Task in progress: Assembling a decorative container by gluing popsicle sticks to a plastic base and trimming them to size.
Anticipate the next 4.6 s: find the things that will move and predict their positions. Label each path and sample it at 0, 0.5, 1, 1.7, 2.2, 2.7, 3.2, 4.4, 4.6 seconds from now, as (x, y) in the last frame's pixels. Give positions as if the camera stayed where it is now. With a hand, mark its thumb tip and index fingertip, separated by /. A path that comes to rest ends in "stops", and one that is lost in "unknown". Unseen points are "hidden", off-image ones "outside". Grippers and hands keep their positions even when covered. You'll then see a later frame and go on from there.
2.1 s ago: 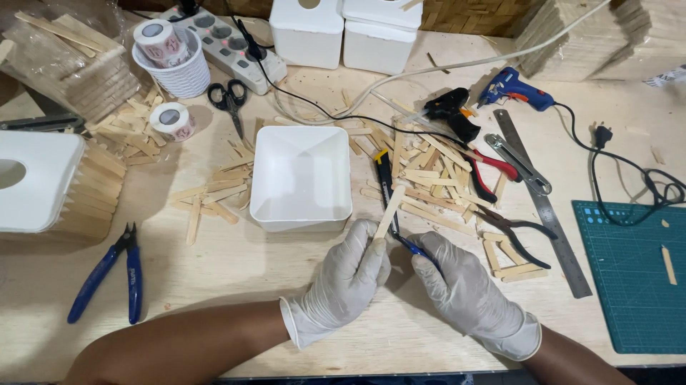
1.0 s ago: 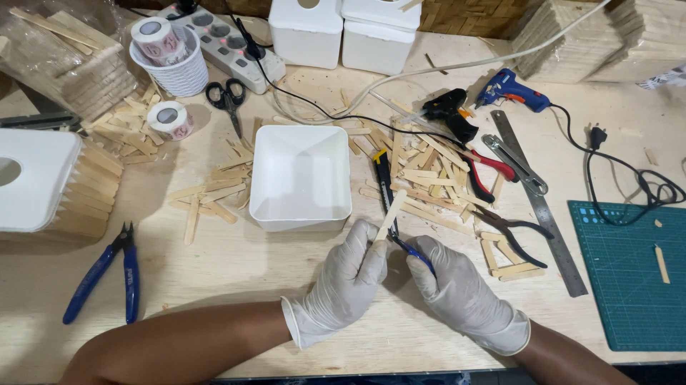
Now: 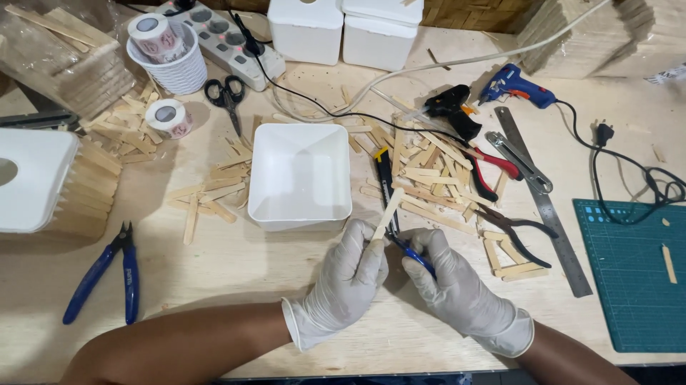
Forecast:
blue-handled flush cutters: (413, 255) (412, 255) (412, 252) (412, 252) (412, 253) (412, 251) (414, 253) (431, 253) (427, 250)
right hand: (408, 263)/(413, 252) (410, 264)/(410, 259) (411, 263)/(412, 256) (409, 261)/(404, 230) (408, 260)/(397, 239) (407, 260)/(400, 240) (407, 259)/(404, 245) (422, 259)/(408, 246) (413, 258)/(402, 233)

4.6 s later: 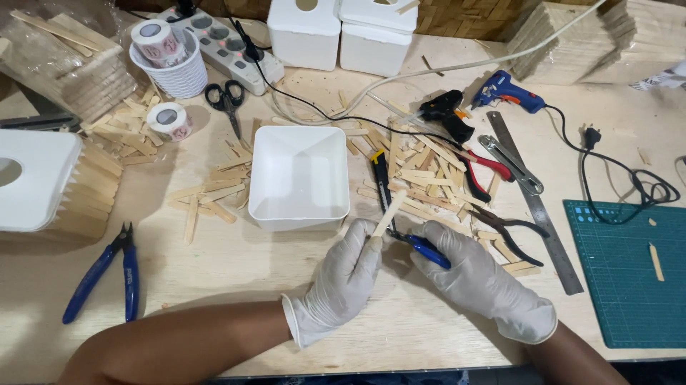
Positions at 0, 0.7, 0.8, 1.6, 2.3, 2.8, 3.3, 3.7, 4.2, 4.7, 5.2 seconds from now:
left hand: (376, 242)/(380, 248) (375, 237)/(376, 249) (377, 236)/(378, 247) (379, 238)/(377, 246) (380, 239)/(374, 249) (379, 236)/(376, 247) (378, 235)/(386, 231) (381, 240)/(380, 249) (378, 236)/(374, 250) (359, 224)/(377, 239) (369, 229)/(374, 241)
right hand: (410, 255)/(399, 230) (427, 253)/(424, 263) (424, 255)/(410, 249) (411, 257)/(400, 234) (412, 258)/(400, 240) (410, 256)/(394, 256) (411, 259)/(400, 235) (409, 259)/(405, 246) (406, 257)/(406, 244) (408, 259)/(420, 241) (410, 256)/(401, 255)

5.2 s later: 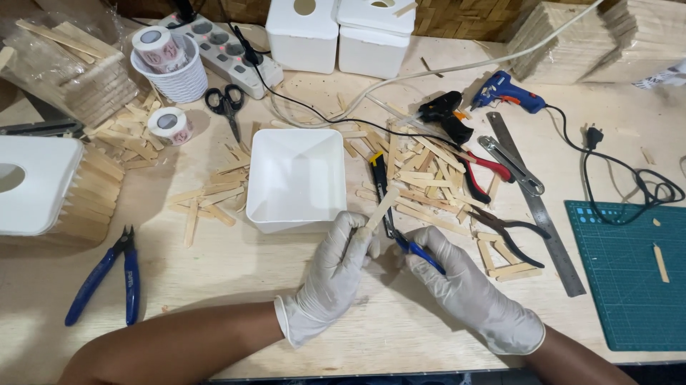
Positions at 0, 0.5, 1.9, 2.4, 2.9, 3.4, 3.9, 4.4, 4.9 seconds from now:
wooden popsicle stick: (379, 213) (383, 218) (392, 223) (386, 217) (388, 218) (379, 217) (384, 217) (386, 220) (389, 220)
left hand: (366, 231)/(372, 242) (373, 237)/(373, 245) (377, 245)/(376, 254) (372, 239)/(370, 248) (373, 238)/(369, 248) (361, 229)/(370, 246) (374, 234)/(377, 235) (376, 239)/(376, 248) (379, 239)/(375, 249)
right hand: (408, 258)/(400, 256) (406, 266)/(398, 240) (408, 267)/(405, 252) (406, 269)/(408, 245) (407, 268)/(404, 251) (409, 262)/(413, 239) (407, 265)/(410, 251) (407, 265)/(394, 242) (405, 262)/(396, 243)

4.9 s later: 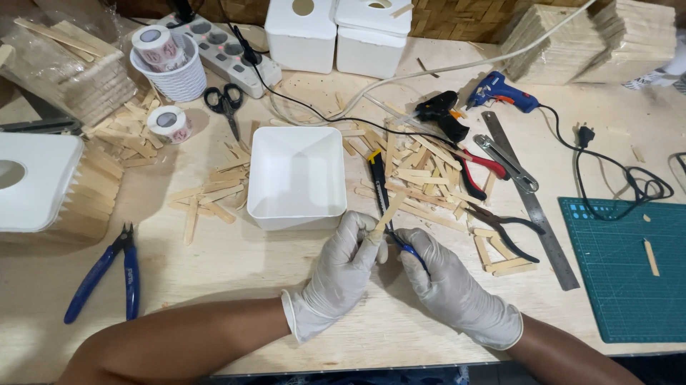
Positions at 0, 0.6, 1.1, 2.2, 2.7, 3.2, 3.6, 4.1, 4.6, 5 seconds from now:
wooden popsicle stick: (388, 215) (391, 218) (386, 212) (411, 238) (411, 242) (410, 245) (413, 247) (406, 249) (383, 202) (383, 206)
blue-handled flush cutters: (407, 248) (409, 249) (412, 248) (448, 224) (451, 225) (456, 227) (462, 238) (454, 225) (419, 236) (425, 247)
left hand: (378, 234)/(374, 243) (381, 236)/(377, 254) (376, 229)/(375, 238) (393, 250)/(403, 248) (400, 253)/(406, 252) (397, 255)/(406, 254) (398, 259)/(403, 260) (401, 251)/(410, 260) (372, 223)/(376, 231) (368, 227)/(375, 233)
right hand: (404, 256)/(394, 239) (406, 257)/(401, 243) (395, 267)/(387, 240) (426, 227)/(421, 233) (425, 225)/(422, 234) (429, 229)/(428, 231) (429, 238)/(432, 236) (430, 232)/(425, 222) (393, 249)/(398, 213) (411, 254)/(407, 205)

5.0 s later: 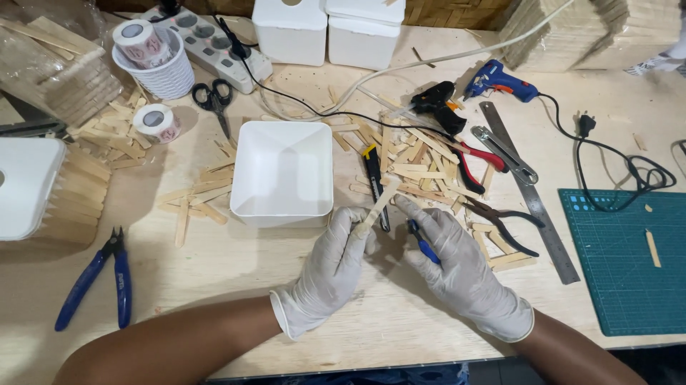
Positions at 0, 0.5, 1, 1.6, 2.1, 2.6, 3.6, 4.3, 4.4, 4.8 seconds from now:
wooden popsicle stick: (379, 204) (384, 215) (387, 217) (387, 217) (392, 223) (386, 217) (380, 212) (378, 214) (380, 213) (386, 217)
blue-handled flush cutters: (423, 245) (408, 244) (407, 245) (406, 246) (415, 252) (408, 249) stops
left hand: (364, 226)/(372, 231) (365, 233)/(373, 240) (369, 238)/(372, 248) (371, 239)/(374, 252) (373, 245)/(373, 258) (369, 237)/(374, 247) (364, 233)/(369, 242) (362, 232)/(369, 239) (363, 232)/(369, 245) (368, 235)/(369, 246)
right hand: (409, 253)/(404, 202) (410, 258)/(396, 224) (415, 257)/(399, 229) (412, 256)/(398, 236) (412, 257)/(410, 255) (406, 264)/(394, 234) (405, 260)/(388, 235) (405, 259)/(387, 234) (405, 260)/(389, 238) (405, 261)/(392, 231)

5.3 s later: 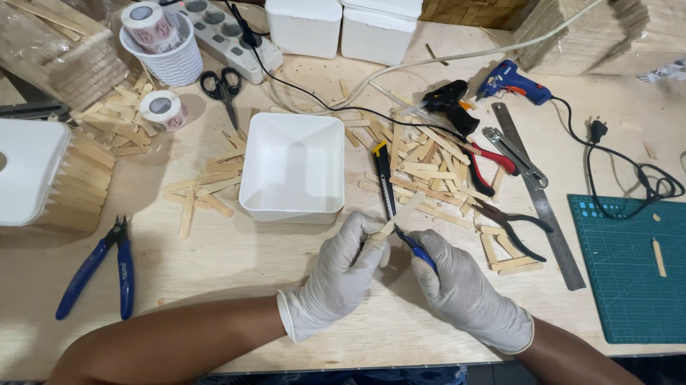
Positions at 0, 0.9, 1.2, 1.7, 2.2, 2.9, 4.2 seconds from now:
wooden popsicle stick: (401, 216) (398, 208) (390, 207) (396, 206) (394, 206) (399, 211) (401, 220)
left hand: (380, 237)/(381, 244) (379, 231)/(382, 240) (376, 227)/(382, 230) (376, 225)/(381, 230) (382, 227)/(382, 237) (388, 232)/(388, 246) (387, 239)/(389, 258)
right hand: (417, 261)/(410, 244) (413, 261)/(418, 225) (421, 254)/(422, 238) (416, 259)/(405, 230) (417, 259)/(403, 233) (420, 266)/(425, 230) (418, 262)/(414, 247)

